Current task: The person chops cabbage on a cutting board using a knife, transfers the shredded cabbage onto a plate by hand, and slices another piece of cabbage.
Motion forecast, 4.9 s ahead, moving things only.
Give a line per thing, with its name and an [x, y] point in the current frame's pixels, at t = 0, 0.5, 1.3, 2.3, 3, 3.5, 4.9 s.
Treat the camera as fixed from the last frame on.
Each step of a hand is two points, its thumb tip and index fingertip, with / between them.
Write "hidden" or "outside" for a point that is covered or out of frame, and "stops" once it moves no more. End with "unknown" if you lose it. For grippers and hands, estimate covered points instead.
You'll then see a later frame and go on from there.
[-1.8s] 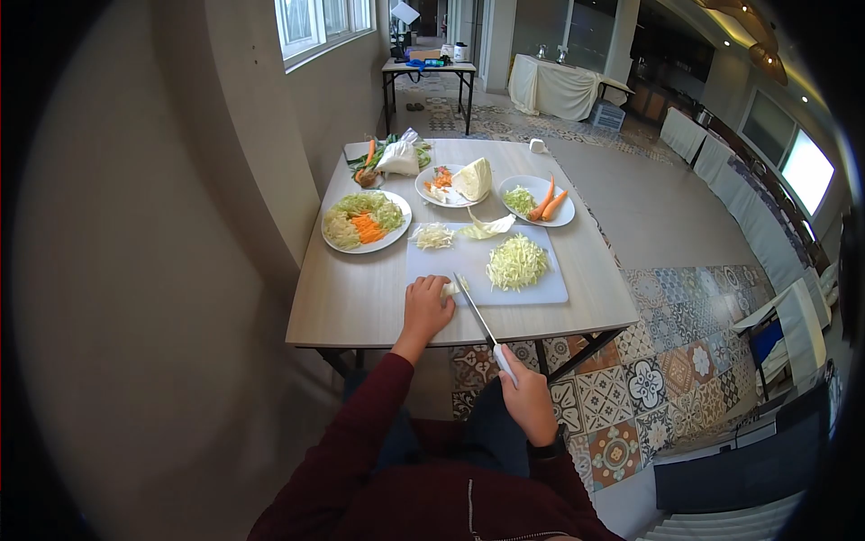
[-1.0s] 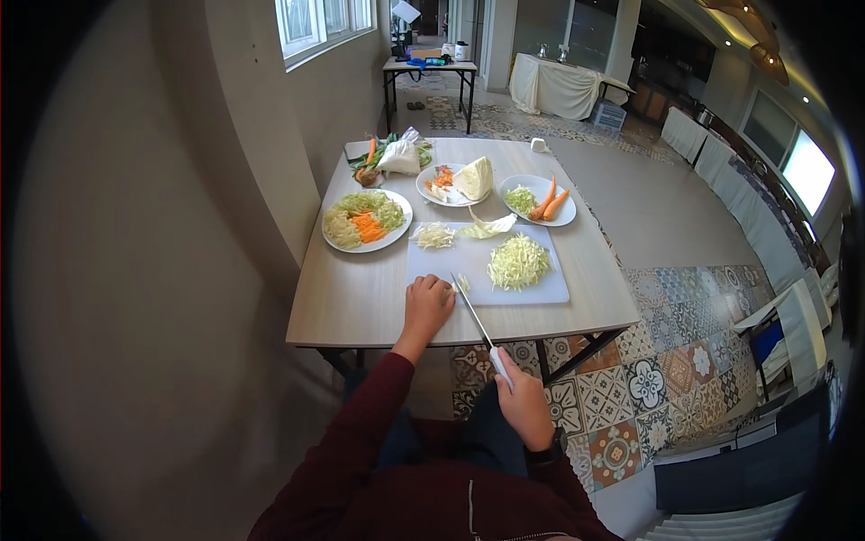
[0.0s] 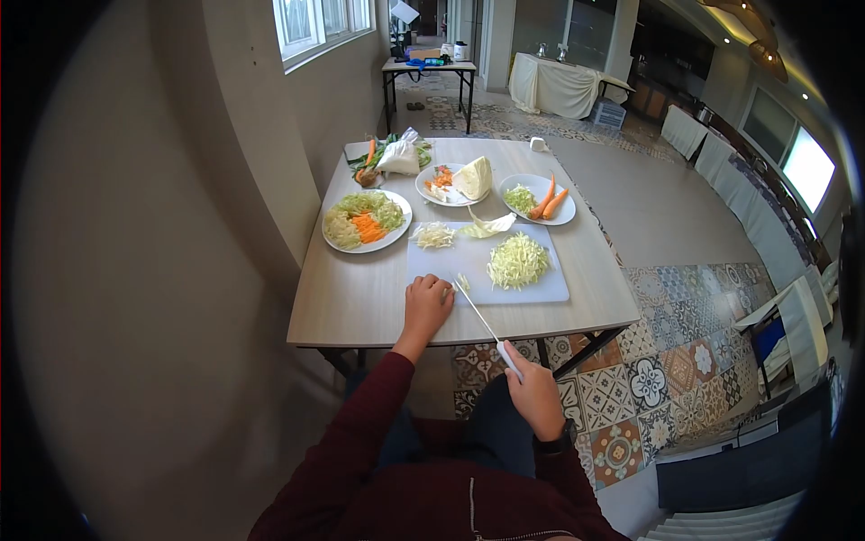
white-handled kitchen knife: [488, 329] [487, 325] [520, 317] [492, 329] [532, 315] [513, 330] [477, 321]
left hand: [451, 294]/[448, 290] [451, 294]/[450, 290] [472, 302]/[472, 299] [437, 294]/[434, 290] [446, 294]/[443, 288] [456, 289]/[455, 284] [455, 291]/[457, 288]
right hand: [508, 371]/[508, 343] [504, 368]/[506, 340] [536, 368]/[540, 343] [514, 374]/[514, 349] [546, 363]/[550, 340] [528, 377]/[534, 354] [485, 363]/[488, 336]

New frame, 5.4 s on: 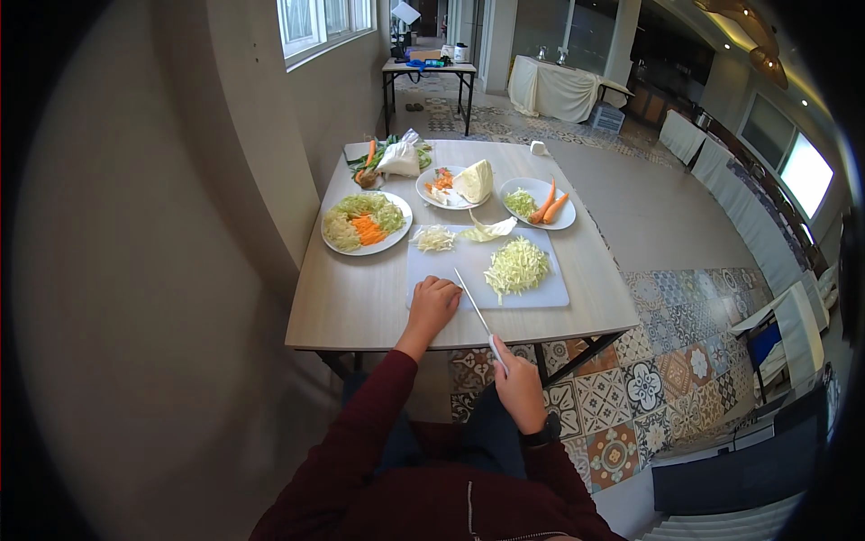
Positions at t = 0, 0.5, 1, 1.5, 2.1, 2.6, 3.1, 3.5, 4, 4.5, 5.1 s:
white-handled kitchen knife: [482, 321] [480, 320] [487, 326] [486, 331] [481, 327] [487, 329] [489, 329] [489, 336] [492, 340] [483, 329] [484, 325]
right hand: [498, 364]/[497, 335] [501, 370]/[494, 340] [503, 371]/[506, 344] [502, 378]/[503, 350] [496, 376]/[496, 347] [506, 377]/[507, 349] [507, 375]/[509, 346] [506, 382]/[506, 353] [508, 385]/[507, 357] [498, 373]/[497, 344] [503, 370]/[503, 343]

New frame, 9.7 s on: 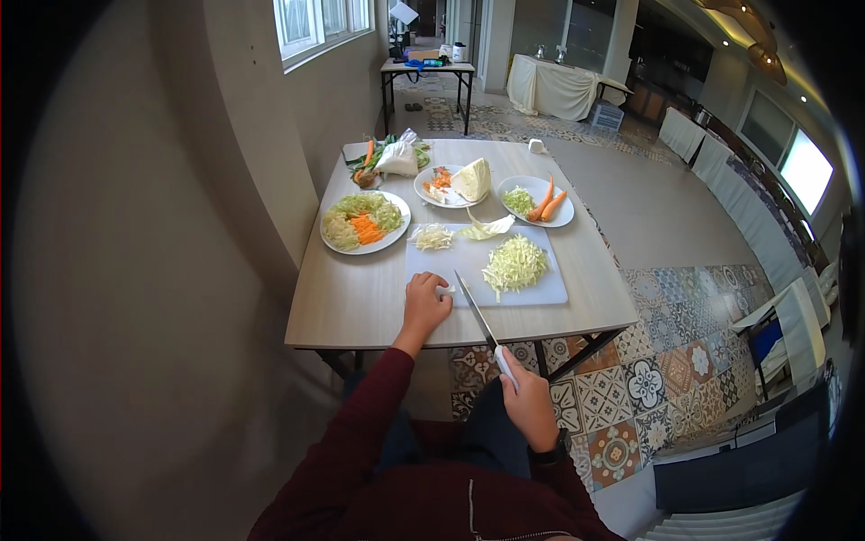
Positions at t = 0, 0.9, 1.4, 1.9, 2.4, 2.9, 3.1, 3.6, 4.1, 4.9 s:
white-handled kitchen knife: [487, 330] [474, 324] [493, 331] [495, 331] [497, 328] [523, 320] [528, 315] [539, 333] [535, 317] [568, 258]
left hand: [445, 295]/[445, 288] [446, 288]/[444, 286] [445, 285]/[446, 281] [425, 291]/[425, 270] [422, 302]/[424, 285] [425, 306]/[427, 295] stops
right hand: [504, 377]/[505, 346] [494, 368]/[492, 341] [513, 375]/[512, 346] [517, 381]/[516, 352] [517, 374]/[514, 346] [542, 358]/[545, 334] [551, 354]/[554, 333] [564, 366]/[566, 345] [562, 356]/[562, 341] [582, 300]/[590, 300]

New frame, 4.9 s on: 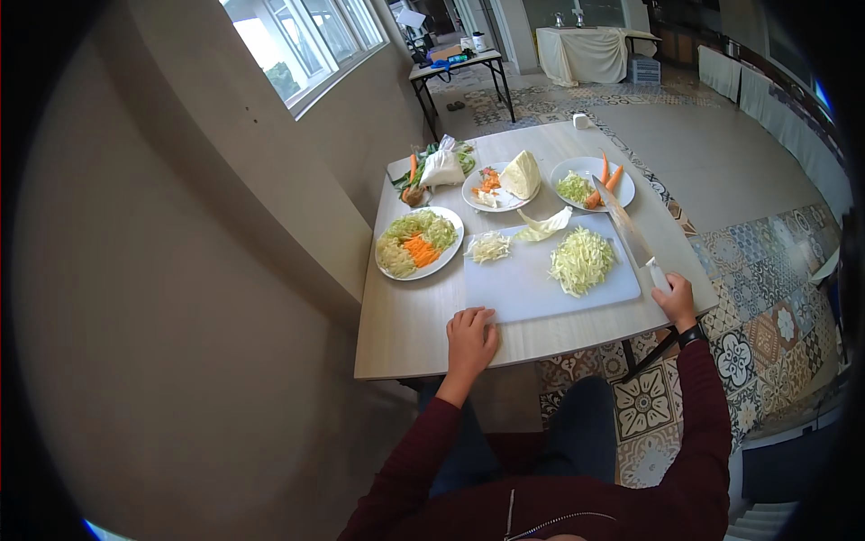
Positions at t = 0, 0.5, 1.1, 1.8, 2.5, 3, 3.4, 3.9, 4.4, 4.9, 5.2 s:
white-handled kitchen knife: [635, 243] [642, 240] [639, 243] [640, 247] [640, 247] [632, 238] [656, 266] [650, 321] [638, 335] [653, 255] [651, 263]
large cabbage leaf: [546, 223] [546, 223] [533, 217] [495, 212] [490, 282] [513, 283] [504, 289] [509, 286] [495, 325] [503, 277] [501, 279]
left hand: [491, 326]/[490, 314] [514, 242]/[510, 238] [517, 209]/[516, 211] [476, 208]/[481, 220] [477, 261]/[482, 258] [520, 268]/[517, 262] [469, 280]/[468, 273] [499, 311]/[481, 300] [471, 290]/[463, 288] [480, 273]/[462, 264] [477, 283]/[459, 265]
right hand: [656, 290]/[665, 288] [658, 288]/[664, 276] [657, 289]/[667, 273] [688, 271]/[694, 283] [685, 251]/[681, 262] [644, 277]/[656, 269] [656, 301]/[657, 291] [647, 363]/[649, 341] [635, 383]/[641, 353] [665, 305]/[668, 274] [665, 305]/[665, 275]

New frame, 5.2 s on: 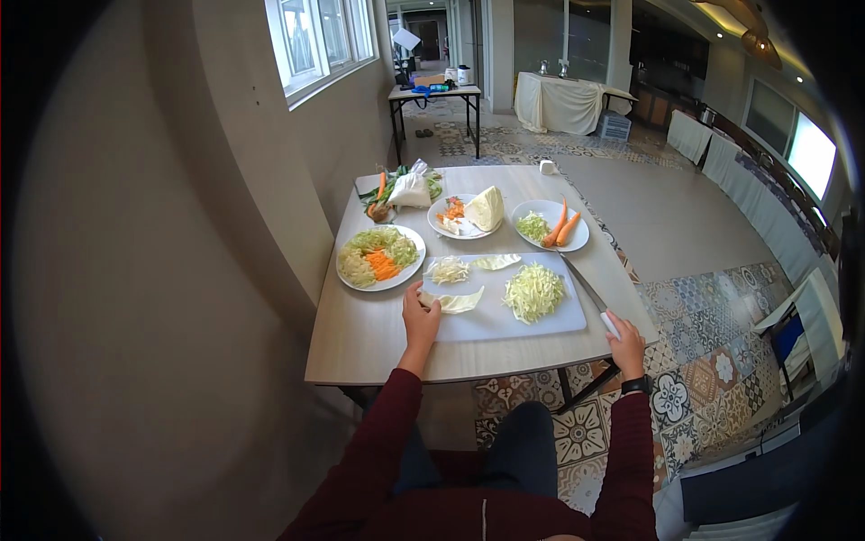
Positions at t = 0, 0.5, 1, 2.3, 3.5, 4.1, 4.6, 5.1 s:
large cabbage leaf: [457, 302] [459, 300] [460, 300] [426, 293] stops
pile of shredded cabbage: [534, 292] [534, 292] [528, 295] [537, 282] [396, 232] [371, 247] stops
left hand: [435, 301]/[420, 282] [437, 304]/[430, 286] [437, 303]/[431, 287] [352, 246]/[353, 239] [336, 251]/[341, 243] [347, 251]/[349, 242] [344, 250]/[352, 244] [328, 253]/[340, 244]
right hand: [609, 337]/[610, 311] [585, 316]/[593, 290] [512, 293]/[520, 268] [531, 267]/[538, 260] [388, 200]/[386, 205] [352, 242]/[361, 234] [380, 230]/[370, 225] [383, 236]/[382, 228]

